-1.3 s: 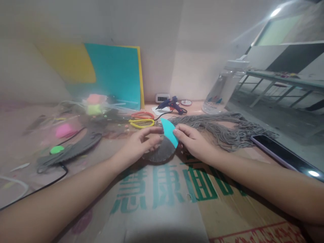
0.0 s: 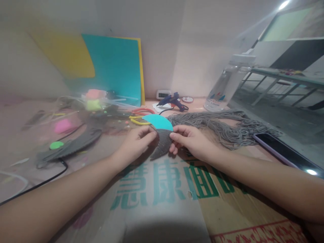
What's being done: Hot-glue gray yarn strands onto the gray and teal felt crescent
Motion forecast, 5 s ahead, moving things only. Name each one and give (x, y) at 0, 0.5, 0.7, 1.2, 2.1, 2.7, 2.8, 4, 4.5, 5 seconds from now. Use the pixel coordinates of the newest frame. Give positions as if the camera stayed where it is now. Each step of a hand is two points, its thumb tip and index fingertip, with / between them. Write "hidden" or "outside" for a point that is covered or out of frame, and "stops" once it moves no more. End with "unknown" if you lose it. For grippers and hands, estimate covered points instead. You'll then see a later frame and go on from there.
gray and teal felt crescent: (163, 132) (165, 127) (163, 125) (165, 128) (161, 124) (163, 124) (163, 124) (163, 131) (164, 131) (166, 128)
left hand: (158, 133)/(155, 142) (162, 134)/(158, 139) (161, 134)/(157, 139) (162, 136)/(157, 140) (160, 132)/(157, 138) (160, 133)/(158, 137) (160, 133)/(157, 137) (156, 127)/(153, 138) (156, 129)/(156, 135) (159, 132)/(158, 132)
right hand: (167, 135)/(169, 138) (168, 132)/(174, 133) (168, 133)/(170, 133) (170, 132)/(173, 133) (174, 130)/(177, 126) (175, 126)/(178, 124) (175, 124)/(173, 123) (167, 138)/(171, 143) stops

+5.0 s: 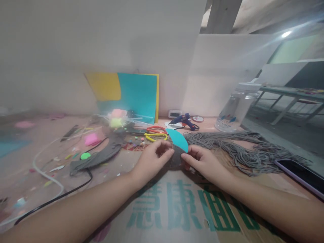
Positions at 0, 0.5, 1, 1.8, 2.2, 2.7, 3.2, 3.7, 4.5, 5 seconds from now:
gray and teal felt crescent: (179, 148) (175, 150) (176, 151) (177, 151) (177, 153) (177, 153) (183, 161) (182, 165) (179, 155) (179, 155)
gray yarn strand: hidden hidden hidden hidden hidden hidden (179, 159) (178, 167) (184, 152) (184, 155)
left hand: (172, 151)/(171, 151) (173, 150)/(170, 157) (174, 150)/(171, 155) (174, 153)/(170, 159) (174, 151)/(170, 157) (172, 149)/(168, 158) (175, 153)/(175, 149) (175, 154)/(175, 148) (168, 147)/(169, 143) (169, 147)/(170, 144)
right hand: (180, 156)/(184, 161) (180, 157)/(184, 162) (178, 158)/(182, 160) (178, 160)/(181, 160) (178, 162)/(181, 162) (179, 160)/(181, 161) (187, 160)/(182, 155) (182, 157)/(175, 143) (195, 139)/(186, 144) (192, 145)/(190, 141)

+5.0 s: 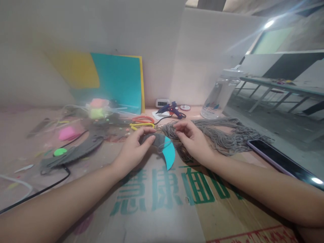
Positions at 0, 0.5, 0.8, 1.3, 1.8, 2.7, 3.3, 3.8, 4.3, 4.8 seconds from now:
gray and teal felt crescent: (164, 142) (162, 139) (159, 137) (166, 145) (166, 147) (166, 143) (166, 143) (166, 143) (164, 139) (160, 136)
dark blue hot glue gun: (171, 109) (171, 109) (171, 109) (171, 109) (171, 109) (171, 109) (170, 109) (169, 108) (189, 122) (191, 144)
gray yarn strand: (170, 142) (166, 141) (171, 154) (164, 164) (164, 165) (163, 163) (165, 167) (164, 167) (163, 165) (160, 162)
left hand: (154, 136)/(155, 132) (152, 134)/(153, 130) (149, 132)/(150, 127) (157, 138)/(157, 131) (159, 140)/(154, 147) (159, 139)/(158, 141) (158, 140)/(157, 138) (158, 140)/(157, 134) (157, 136)/(156, 132) (153, 133)/(152, 134)
right hand: (177, 132)/(175, 128) (172, 132)/(168, 128) (174, 135)/(168, 133) (168, 140)/(166, 140) (169, 141)/(168, 146) (167, 139)/(170, 144) (178, 114)/(178, 109) (168, 115)/(170, 113) (181, 131)/(182, 130) (183, 152)/(185, 150)

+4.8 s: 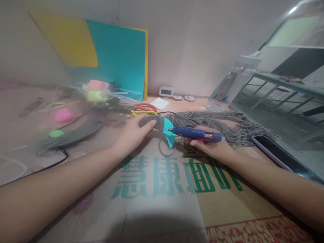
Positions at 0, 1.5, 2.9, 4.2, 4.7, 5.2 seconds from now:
gray and teal felt crescent: (164, 124) (164, 125) (165, 126) (165, 129) stops
right hand: (187, 143)/(189, 141) (183, 144)/(190, 142) (185, 142)/(191, 141) (186, 139)/(194, 140) (188, 138)/(197, 140) (188, 137)/(198, 139)

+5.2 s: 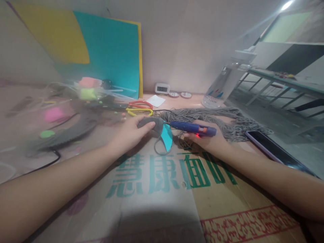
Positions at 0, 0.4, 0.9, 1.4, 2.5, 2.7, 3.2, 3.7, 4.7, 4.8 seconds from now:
gray and teal felt crescent: (162, 128) (162, 128) (164, 128) (164, 127) (153, 111) (152, 109) (154, 110) (157, 114) (151, 108) (151, 108)
dark blue hot glue gun: (192, 128) (193, 128) (200, 115) (188, 91) (169, 94) stops
gray yarn strand: (157, 151) (157, 151) (159, 152) (162, 151) (163, 132) (160, 131) (162, 130) (165, 137) stops
left hand: (156, 123)/(155, 121) (156, 124)/(156, 122) (157, 124)/(156, 124) (157, 124)/(155, 125) (145, 118)/(145, 114) (147, 116)/(147, 114) (152, 116)/(150, 118) (153, 119)/(153, 121) (150, 114)/(147, 118) (150, 114)/(147, 118)
right hand: (185, 134)/(194, 135) (185, 133)/(194, 135) (191, 119)/(193, 128) (182, 99)/(183, 97) (179, 113)/(168, 119) (166, 133)/(160, 129) (166, 130)/(166, 133) (173, 123)/(174, 121) (175, 120)/(179, 124) (175, 122)/(177, 129)

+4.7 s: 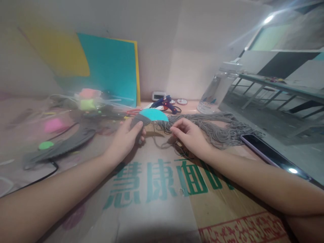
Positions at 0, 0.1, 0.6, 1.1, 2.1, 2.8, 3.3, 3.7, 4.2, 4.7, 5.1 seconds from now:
gray and teal felt crescent: (147, 117) (147, 117) (153, 120) (152, 121) (166, 147) (167, 153) (167, 150) (161, 135) (159, 139) (158, 142) (160, 139)
gray yarn strand: (161, 144) (161, 145) (157, 142) (163, 134) (168, 140) (167, 142) (166, 143) hidden hidden hidden hidden
left hand: (146, 122)/(144, 126) (147, 122)/(144, 126) (149, 125)/(148, 129) (148, 126)/(146, 133) (161, 146)/(159, 147) (163, 152)/(160, 153) (163, 150)/(161, 151) (157, 134)/(151, 145) (151, 127)/(156, 121) (156, 131)/(155, 138) (153, 132)/(154, 122)
right hand: (171, 127)/(174, 131) (171, 129)/(173, 135) (160, 149)/(154, 129) (169, 141)/(163, 144) (171, 132)/(168, 133) (168, 132)/(165, 133) (163, 136)/(161, 138) (175, 125)/(170, 127) (165, 138)/(164, 140) (165, 141)/(164, 142) (165, 138)/(165, 140)

